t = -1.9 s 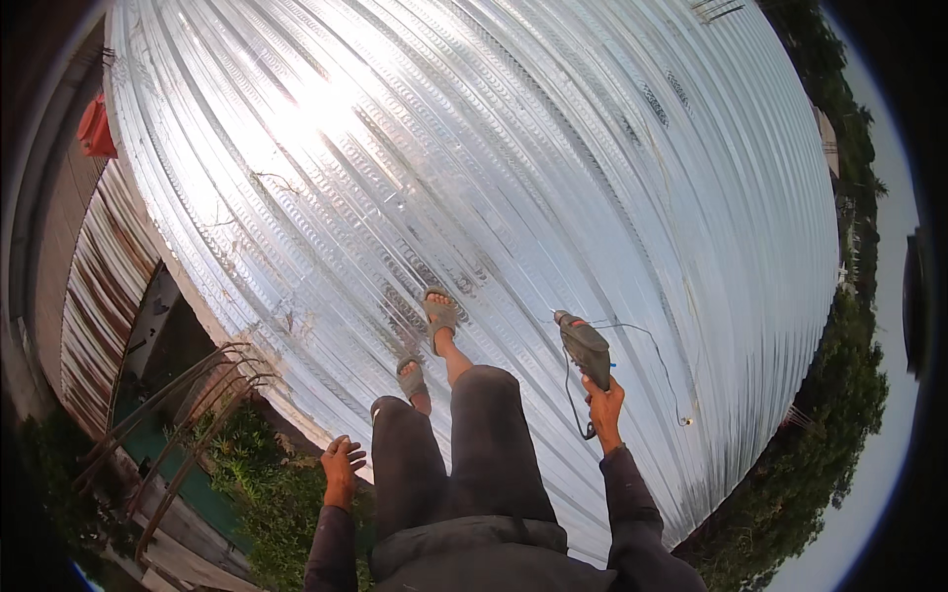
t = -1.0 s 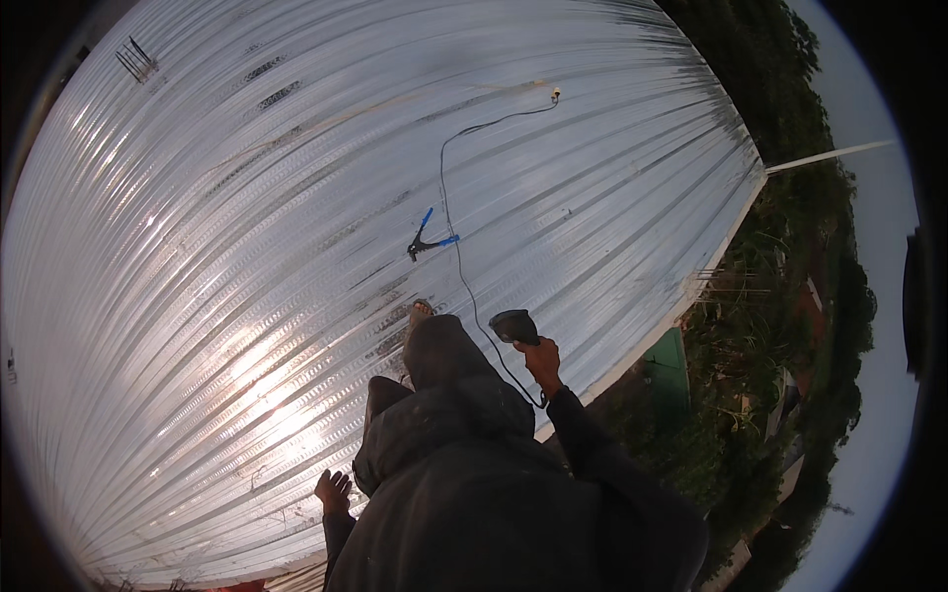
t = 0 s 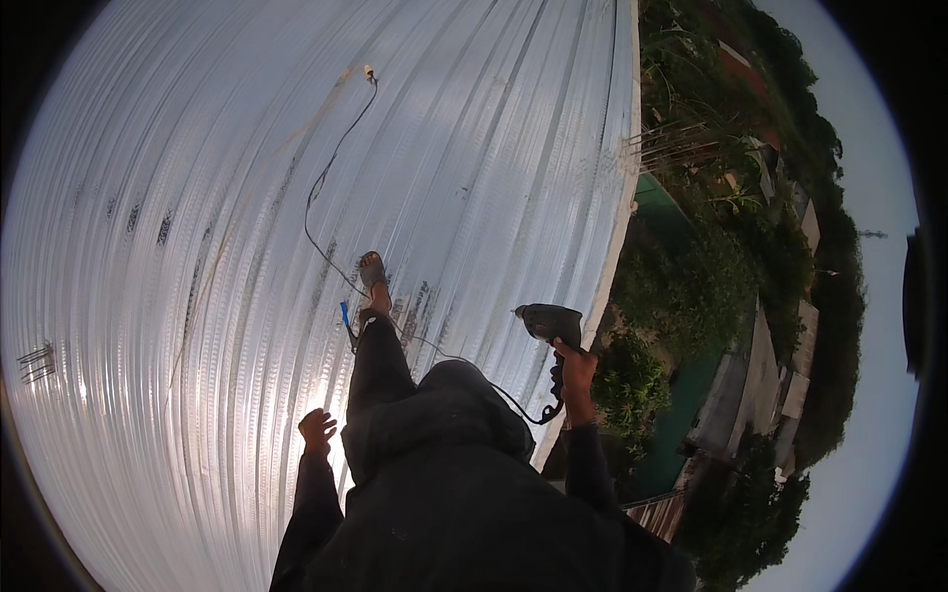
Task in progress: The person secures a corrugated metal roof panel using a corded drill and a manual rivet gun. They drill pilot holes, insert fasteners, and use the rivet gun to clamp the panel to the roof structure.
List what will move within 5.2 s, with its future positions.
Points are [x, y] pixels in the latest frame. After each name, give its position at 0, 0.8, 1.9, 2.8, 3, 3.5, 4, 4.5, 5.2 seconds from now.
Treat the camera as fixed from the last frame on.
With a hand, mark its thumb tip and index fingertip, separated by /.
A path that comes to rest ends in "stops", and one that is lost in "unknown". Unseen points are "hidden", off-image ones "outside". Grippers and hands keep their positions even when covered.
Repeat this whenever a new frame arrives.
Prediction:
dark grey corded drill: [551, 324] [479, 202] [500, 204] [480, 195] [472, 194] [485, 187] [419, 313] [395, 546] outside
left hand: [316, 405]/[320, 405] [356, 172]/[355, 177] [460, 200]/[460, 197] [430, 205]/[428, 206] [431, 209]/[432, 207] [465, 287]/[468, 280] [411, 480]/[409, 472] [468, 525]/[463, 521] [418, 563]/[414, 561]
right hand: [558, 338]/[558, 346] [483, 213]/[481, 219] [501, 215]/[507, 214] [482, 214]/[484, 205] [482, 208]/[481, 195] [501, 200]/[502, 191] [457, 312]/[449, 295] [415, 541]/[380, 527] outside

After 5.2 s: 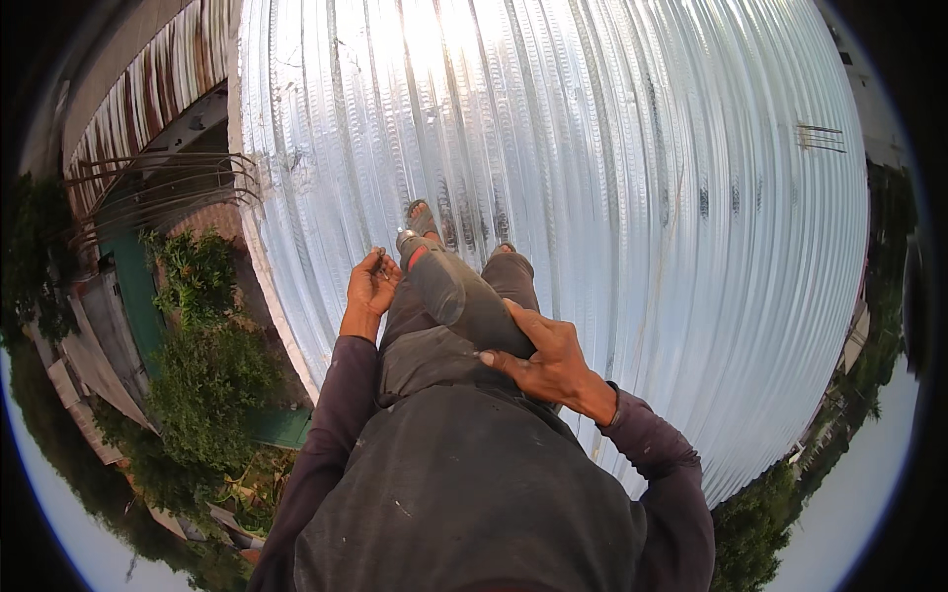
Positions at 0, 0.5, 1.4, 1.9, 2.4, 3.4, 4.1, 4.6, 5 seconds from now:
dark grey corded drill: [459, 297] [343, 189] [314, 81] [313, 136] [316, 142] [323, 139] [322, 132] [319, 131] [315, 128]
left hand: [373, 251]/[379, 251] [331, 161]/[334, 162] [309, 105]/[314, 108] [324, 139]/[326, 141] [338, 153]/[340, 161] [321, 132]/[328, 146] [315, 124]/[322, 134] [312, 127]/[321, 132] [303, 160]/[315, 160]
right hand: [485, 360]/[504, 301] [383, 251]/[397, 184] [329, 89]/[338, 56] [325, 147]/[322, 125] [324, 152]/[322, 132] [331, 144]/[335, 137] [333, 141]/[337, 135] [332, 134]/[335, 129] [325, 130]/[325, 120]

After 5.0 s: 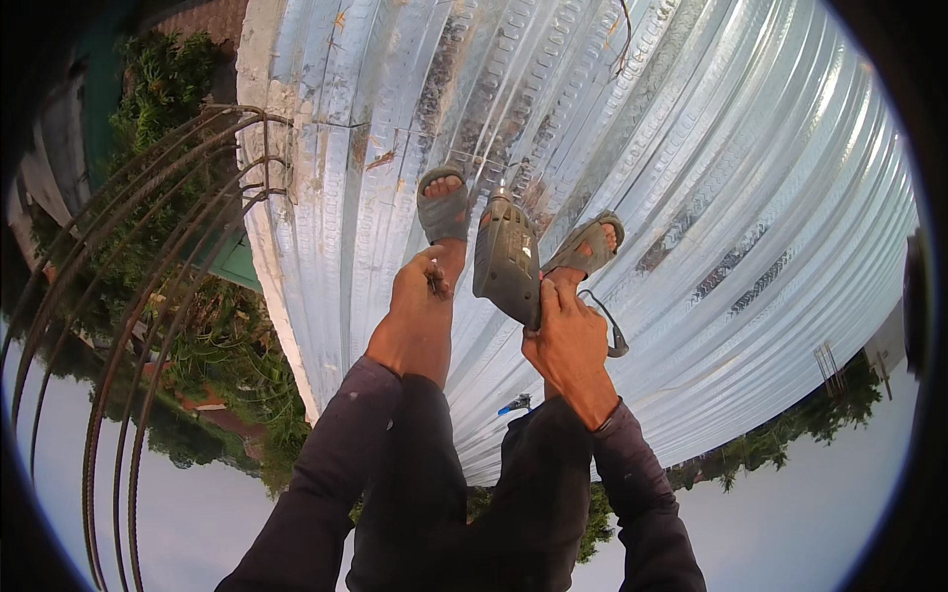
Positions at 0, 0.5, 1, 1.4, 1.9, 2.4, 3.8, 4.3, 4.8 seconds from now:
dark grey corded drill: [507, 262] [456, 296] [417, 351] [435, 387] [420, 411] [376, 372] [345, 320] [389, 305] [378, 291]
left hand: [429, 254]/[447, 253] [366, 195]/[370, 187] [362, 215]/[360, 200] [374, 231]/[387, 218] [363, 256]/[374, 248] [345, 217]/[352, 216] [330, 183]/[338, 175] [401, 25]/[407, 10] [398, 18]/[408, 2]
right hand: [538, 320]/[543, 283] [504, 388]/[512, 334] [466, 438]/[473, 388] [475, 463]/[480, 427] [460, 472]/[462, 447] [403, 450]/[412, 413] [367, 405]/[379, 360] [385, 376]/[407, 348] [368, 358]/[392, 332]

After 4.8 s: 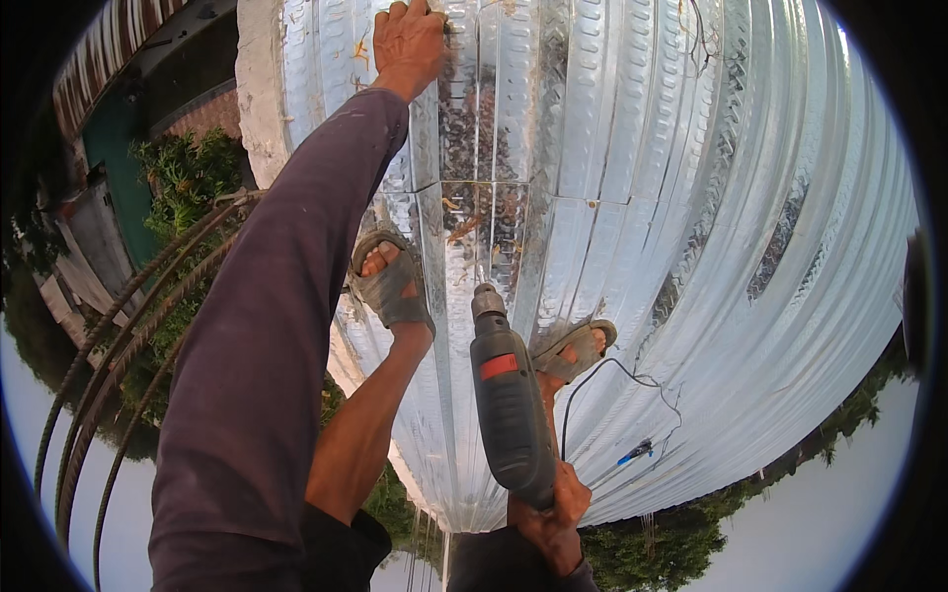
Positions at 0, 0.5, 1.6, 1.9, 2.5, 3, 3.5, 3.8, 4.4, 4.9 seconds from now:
dark grey corded drill: [511, 403] [513, 408] [547, 438] [535, 445] [458, 423] [382, 353] [374, 328] [374, 320] [352, 282] [363, 275]
small metal screw: hidden [465, 94] [482, 275] [473, 280] [421, 245] [386, 201] [389, 197] hidden hidden hidden
left hand: [435, 39]/[440, 17] [455, 92]/[465, 78] [479, 271]/[490, 230] [467, 281]/[491, 241] [409, 247]/[417, 222] [377, 214]/[392, 206] [378, 207]/[401, 204] [335, 243]/[363, 245] [362, 303]/[324, 293] [373, 289]/[335, 287]
right hand: [513, 487]/[543, 454] [517, 493]/[542, 468] [548, 531]/[585, 498] [550, 528]/[581, 491] [510, 506]/[516, 467] [431, 443]/[433, 389] [418, 417]/[421, 360] [413, 408]/[428, 378] [389, 387]/[417, 363] [411, 371]/[430, 350]

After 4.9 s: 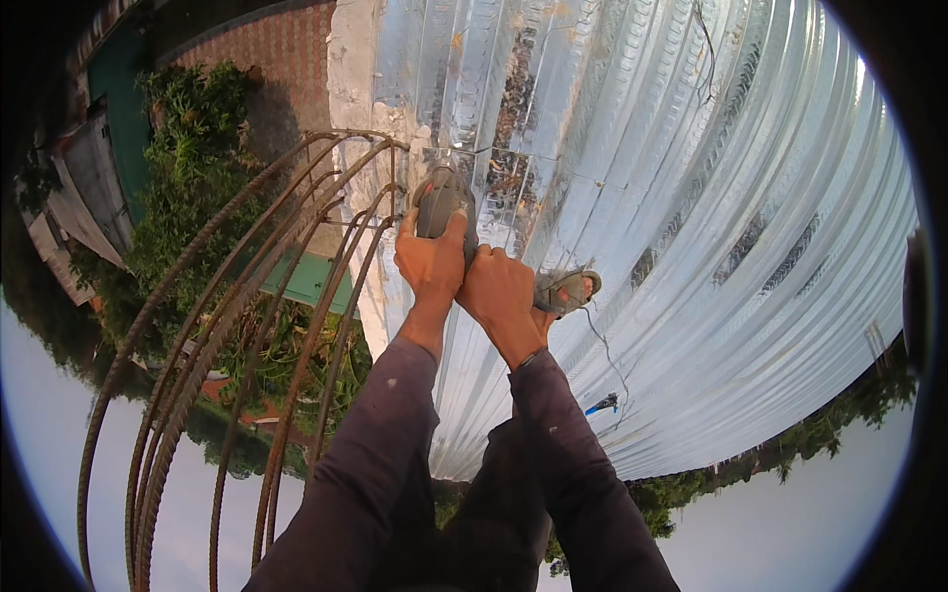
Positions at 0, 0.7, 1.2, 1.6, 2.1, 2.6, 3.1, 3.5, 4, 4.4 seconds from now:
dark grey corded drill: [443, 207] [489, 282] [618, 395] [701, 468] [752, 507] [727, 452] [724, 427] [706, 421] [692, 327] [680, 309]
left hand: [456, 216]/[414, 213] [484, 295]/[464, 279] [603, 407]/[584, 381] [585, 414]/[574, 390] [595, 427]/[597, 413] [619, 427]/[618, 413] [604, 440]/[600, 427] [582, 437]/[580, 424] [563, 444]/[561, 432] [568, 444]/[564, 432]
right hand: [467, 277]/[481, 265] [515, 342]/[521, 312] [594, 431]/[616, 411] [676, 494]/[677, 488] [724, 538]/[720, 529] [706, 477]/[712, 465] [707, 444]/[709, 436] [691, 433]/[685, 429] [685, 339]/[679, 330] [672, 324]/[667, 313]

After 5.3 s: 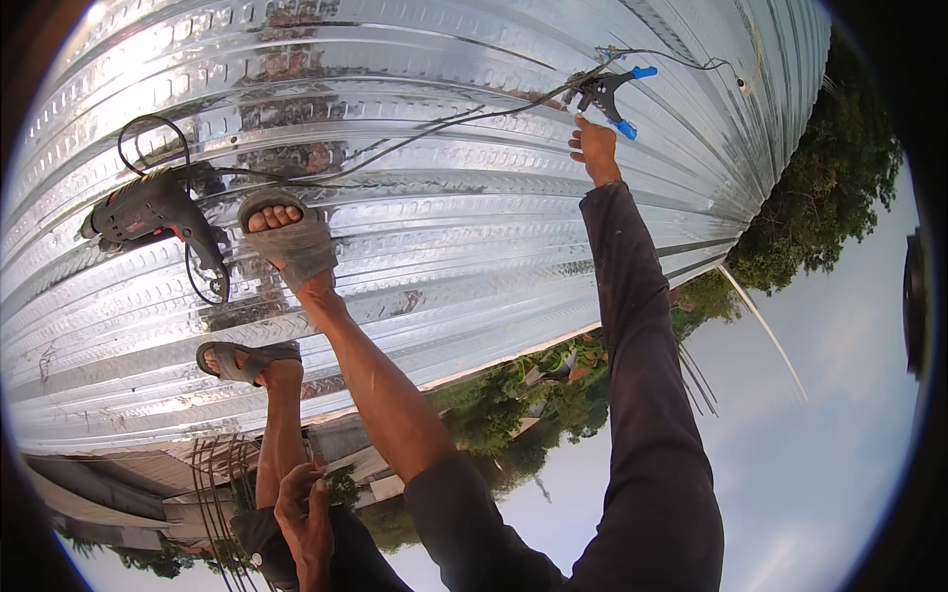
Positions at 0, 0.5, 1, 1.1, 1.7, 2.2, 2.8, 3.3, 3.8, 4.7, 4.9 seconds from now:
left hand: [318, 483]/[310, 466] [369, 477]/[365, 459] [310, 524]/[304, 513] [307, 536]/[302, 528] [819, 346]/[814, 318] [818, 249]/[817, 248] [830, 260]/[826, 248] [723, 249]/[717, 245] [710, 200]/[706, 199] [713, 212]/[709, 214] [713, 212]/[711, 215]
right hand: [578, 118]/[574, 129] [445, 315]/[453, 313] [477, 491]/[481, 488] [493, 493]/[496, 489] [707, 392]/[699, 391] [674, 368]/[671, 372] [755, 317]/[750, 314] [714, 222]/[719, 216] [706, 210]/[710, 205] [713, 228]/[715, 221] [712, 226]/[713, 221]

